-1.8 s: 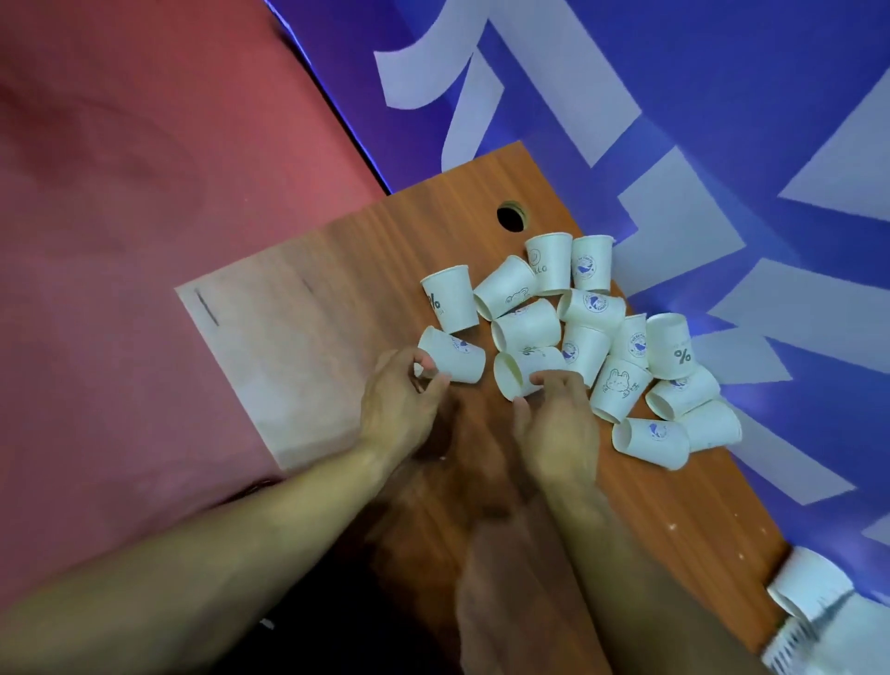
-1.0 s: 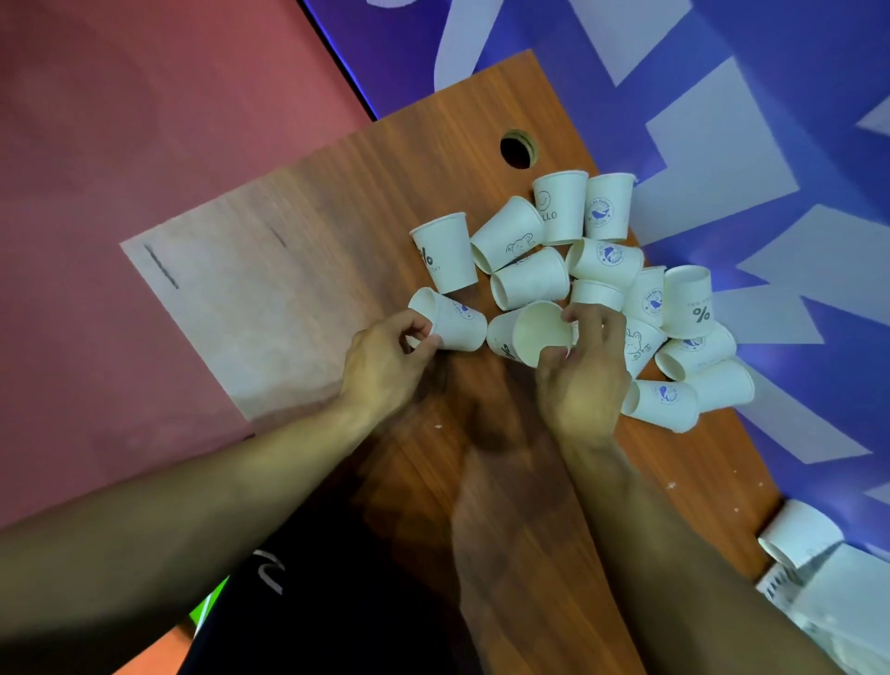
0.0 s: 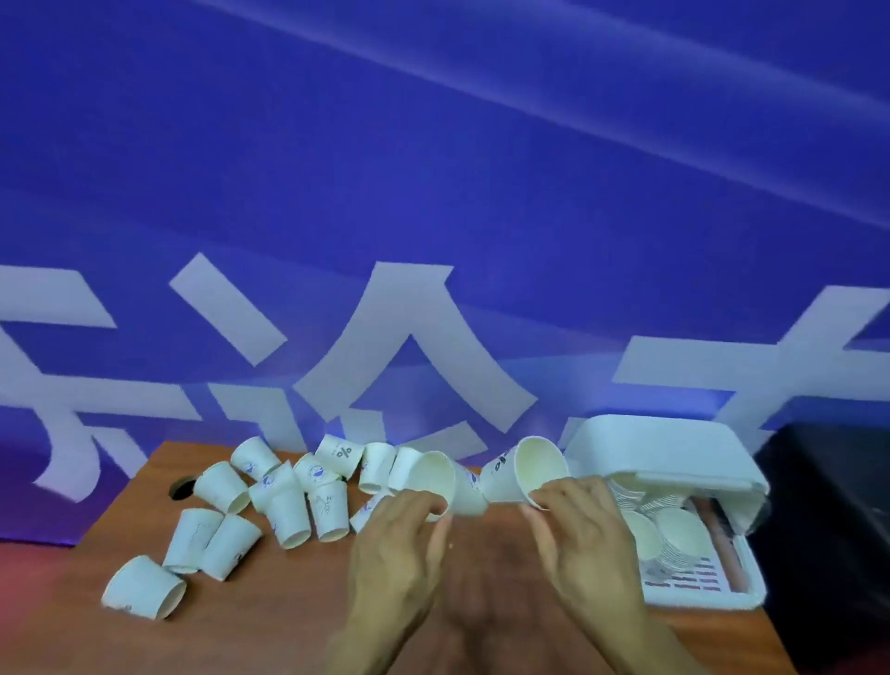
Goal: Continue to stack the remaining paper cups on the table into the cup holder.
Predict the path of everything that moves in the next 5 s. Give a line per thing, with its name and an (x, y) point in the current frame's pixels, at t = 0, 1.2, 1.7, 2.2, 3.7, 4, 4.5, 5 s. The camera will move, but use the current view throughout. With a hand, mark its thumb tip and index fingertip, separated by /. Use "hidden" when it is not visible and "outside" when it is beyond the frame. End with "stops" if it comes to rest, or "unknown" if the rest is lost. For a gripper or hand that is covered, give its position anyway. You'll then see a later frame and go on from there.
white paper cup with blue logo: (445, 486) (660, 504) (645, 510) (639, 529) hidden hidden hidden hidden
white paper cup with percent sign: (523, 472) (721, 506) (698, 519) (692, 532) hidden hidden hidden hidden
white paper cup with percent sign: (143, 589) (143, 589) (143, 589) (143, 589) (143, 589) (143, 589) (184, 600) (211, 619)
white paper cup: (229, 547) (229, 547) (229, 547) (229, 547) (229, 547) (229, 547) (229, 544) (243, 573)
left hand: (445, 517)/(442, 510) (668, 545)/(664, 539) (653, 551)/(656, 539) (639, 555)/(651, 542) (362, 581)/(363, 552) (198, 602)/(206, 583) (96, 574)/(98, 561) (136, 585)/(132, 580)
right hand: (531, 504)/(531, 502) (718, 530)/(715, 542) (693, 545)/(695, 563) (685, 547)/(685, 569) (421, 560)/(419, 538) (269, 568)/(272, 544) (205, 531)/(223, 507) (209, 552)/(224, 529)

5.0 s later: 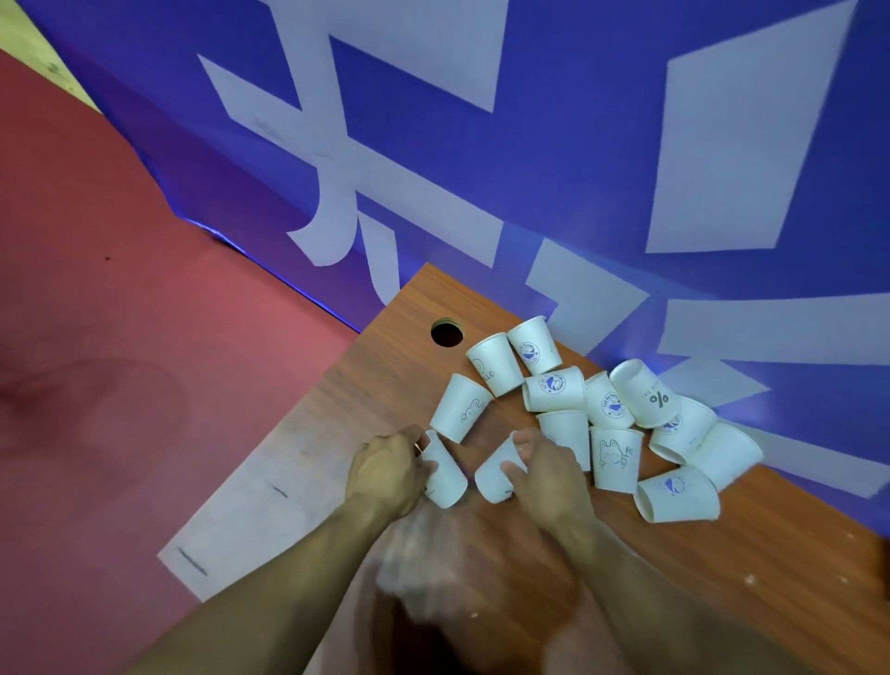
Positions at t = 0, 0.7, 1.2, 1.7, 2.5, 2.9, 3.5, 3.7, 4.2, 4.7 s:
white paper cup with percent sign: (441, 470) (654, 455) outside outside outside outside outside outside outside hidden
white paper cup: (501, 469) outside outside outside outside outside outside outside outside hidden
left hand: (430, 454)/(423, 443) (857, 639)/(833, 615) outside outside outside outside outside outside outside outside
right hand: (505, 459)/(515, 433) outside outside outside outside outside outside outside outside outside

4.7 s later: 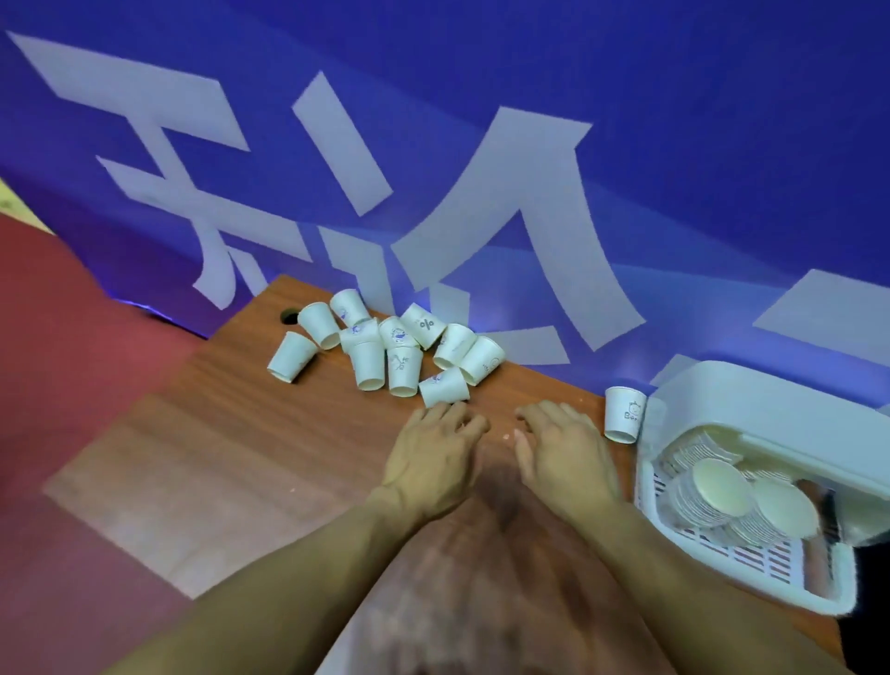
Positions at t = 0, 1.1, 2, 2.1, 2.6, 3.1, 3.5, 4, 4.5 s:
white paper cup with line drawing: (291, 356) (295, 348) (326, 363) (342, 361) (512, 396) (757, 454) (769, 464) (747, 480) (747, 487)
white paper cup with blue logo: (367, 365) (359, 364) (379, 356) (386, 357) (561, 415) (824, 489) (835, 499) (829, 509) (800, 505)
left hand: (480, 449)/(480, 434) (289, 349)/(291, 330) (327, 356)/(330, 351) (339, 359)/(343, 355) (516, 407)/(516, 403) (778, 489)/(748, 484) (765, 495)/(761, 495) (737, 512)/(740, 511) (747, 512)/(729, 516)
right hand: (520, 436)/(520, 420) (347, 357)/(356, 331) (363, 356)/(365, 350) (376, 359)/(376, 353) (551, 426)/(547, 420) (812, 524)/(825, 537) (820, 528)/(835, 542) (819, 544)/(821, 546) (789, 540)/(792, 539)

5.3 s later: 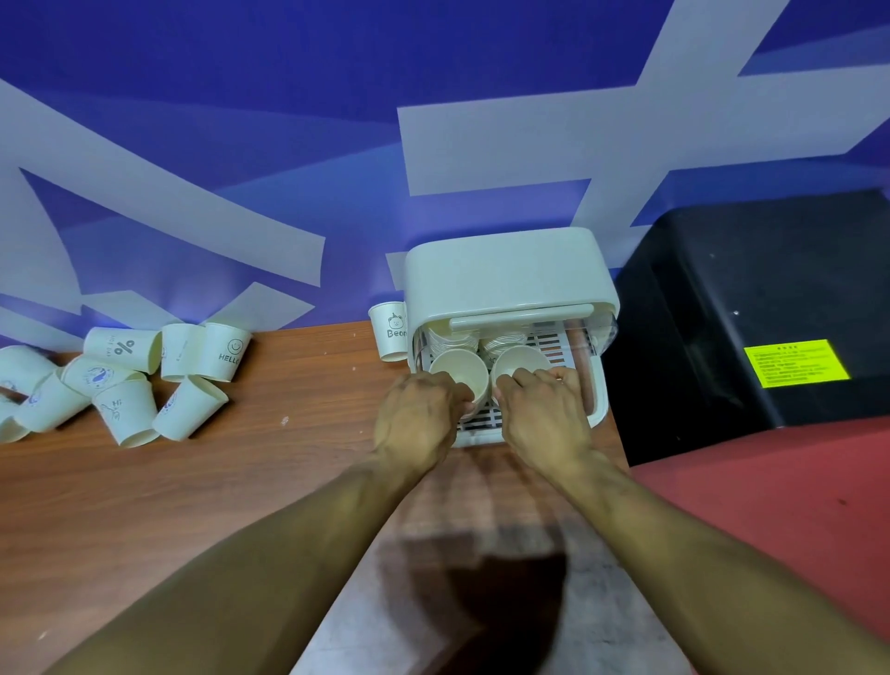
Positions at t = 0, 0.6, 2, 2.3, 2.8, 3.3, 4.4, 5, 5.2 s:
white paper cup with cartoon drawing: (127, 411) (127, 411) (127, 411) (128, 410) (159, 448) (204, 407) (459, 361) (461, 378) (454, 379)
white paper cup with blue logo: (189, 408) (189, 408) (189, 408) (177, 405) (202, 431) (251, 440) (549, 347) (520, 364) (517, 363)
left hand: (466, 396)/(456, 410) (448, 407)/(444, 380) (74, 435)/(74, 419) (101, 414)/(88, 385) (126, 433)/(134, 420) (179, 436)/(190, 430) (477, 395)/(475, 397) (481, 406)/(465, 409) (470, 408)/(454, 414)
right hand: (516, 412)/(513, 411) (485, 389)/(480, 376) (134, 440)/(154, 410) (150, 425)/(179, 389) (182, 427)/(196, 407) (224, 456)/(236, 436) (548, 384)/(539, 372) (520, 405)/(514, 402) (513, 403)/(518, 407)

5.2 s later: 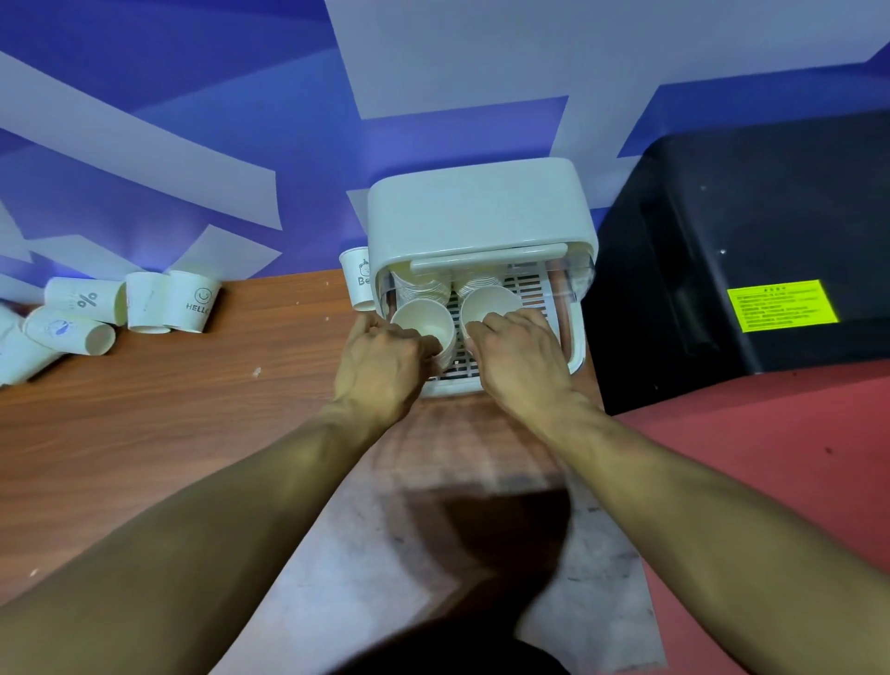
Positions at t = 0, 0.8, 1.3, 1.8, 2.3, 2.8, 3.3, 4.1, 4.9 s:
white paper cup with blue logo: (70, 331) (70, 331) (70, 331) (70, 331) (70, 331) (70, 331) (74, 324) (28, 305) (348, 288)
white paper cup with percent sign: (85, 299) (85, 299) (85, 299) (85, 299) (85, 299) (85, 299) (84, 296) (57, 271) (430, 290)
left hand: (436, 356)/(419, 363) (437, 352)/(423, 365) (434, 357)/(432, 350) (380, 358)/(385, 338) (107, 381)/(100, 366) (10, 357)/(11, 350) (24, 316)/(14, 304) outside/(14, 318) (318, 351)/(345, 331)
right hand: (482, 352)/(487, 355) (492, 364)/(482, 357) (481, 376)/(479, 355) (405, 351)/(401, 335) (132, 379)/(128, 351) (51, 342)/(66, 323) (68, 299)/(95, 301) (34, 297)/(42, 293) (424, 346)/(422, 343)

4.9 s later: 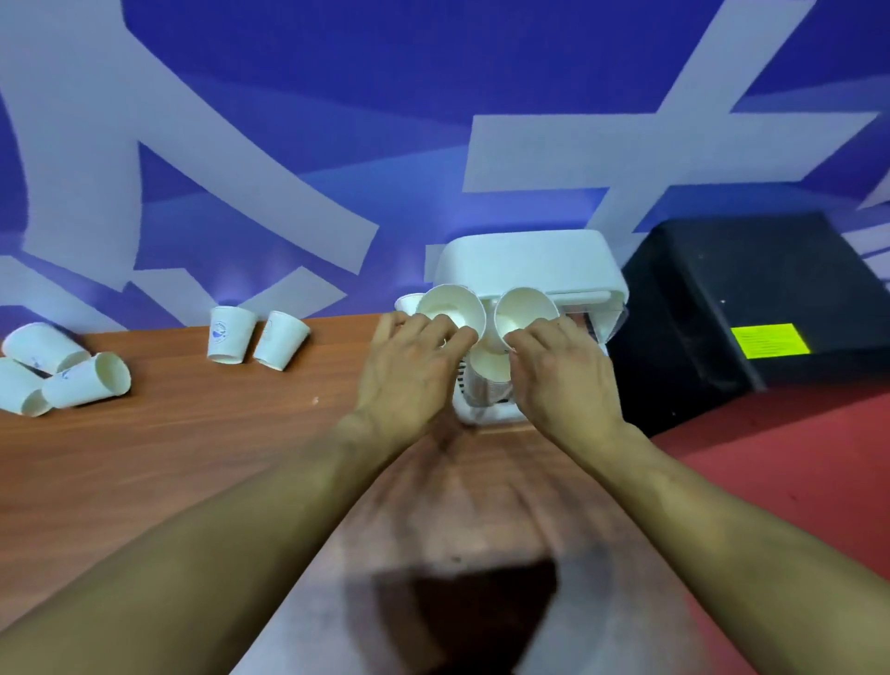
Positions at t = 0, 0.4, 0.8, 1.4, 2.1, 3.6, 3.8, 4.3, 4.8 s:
white paper cup with blue logo: (451, 315) (521, 332) (505, 337) (494, 350) (492, 353) hidden hidden hidden hidden
white paper cup with percent sign: (524, 316) (592, 329) (573, 338) (548, 342) (545, 348) hidden hidden hidden hidden
white paper cup with blue logo: (231, 334) (231, 334) (231, 334) (231, 334) (231, 334) (224, 326) (228, 330) (231, 353) (278, 304)
white HELLO smiley paper cup: (281, 340) (281, 340) (281, 340) (281, 340) (281, 340) (277, 338) (277, 339) (289, 359) (345, 313)
left hand: (436, 361)/(460, 345) (519, 365)/(529, 361) (517, 367)/(519, 365) (499, 381)/(508, 374) (511, 376)/(515, 357) (216, 331)/(215, 305) (215, 342)/(215, 303) (217, 344)/(225, 338) (268, 312)/(272, 306)
right hand: (526, 356)/(523, 354) (592, 366)/(590, 362) (574, 370)/(572, 368) (539, 361)/(547, 373) (533, 367)/(540, 375) (255, 340)/(278, 311) (251, 343)/(273, 307) (274, 340)/(272, 323) (320, 313)/(328, 305)

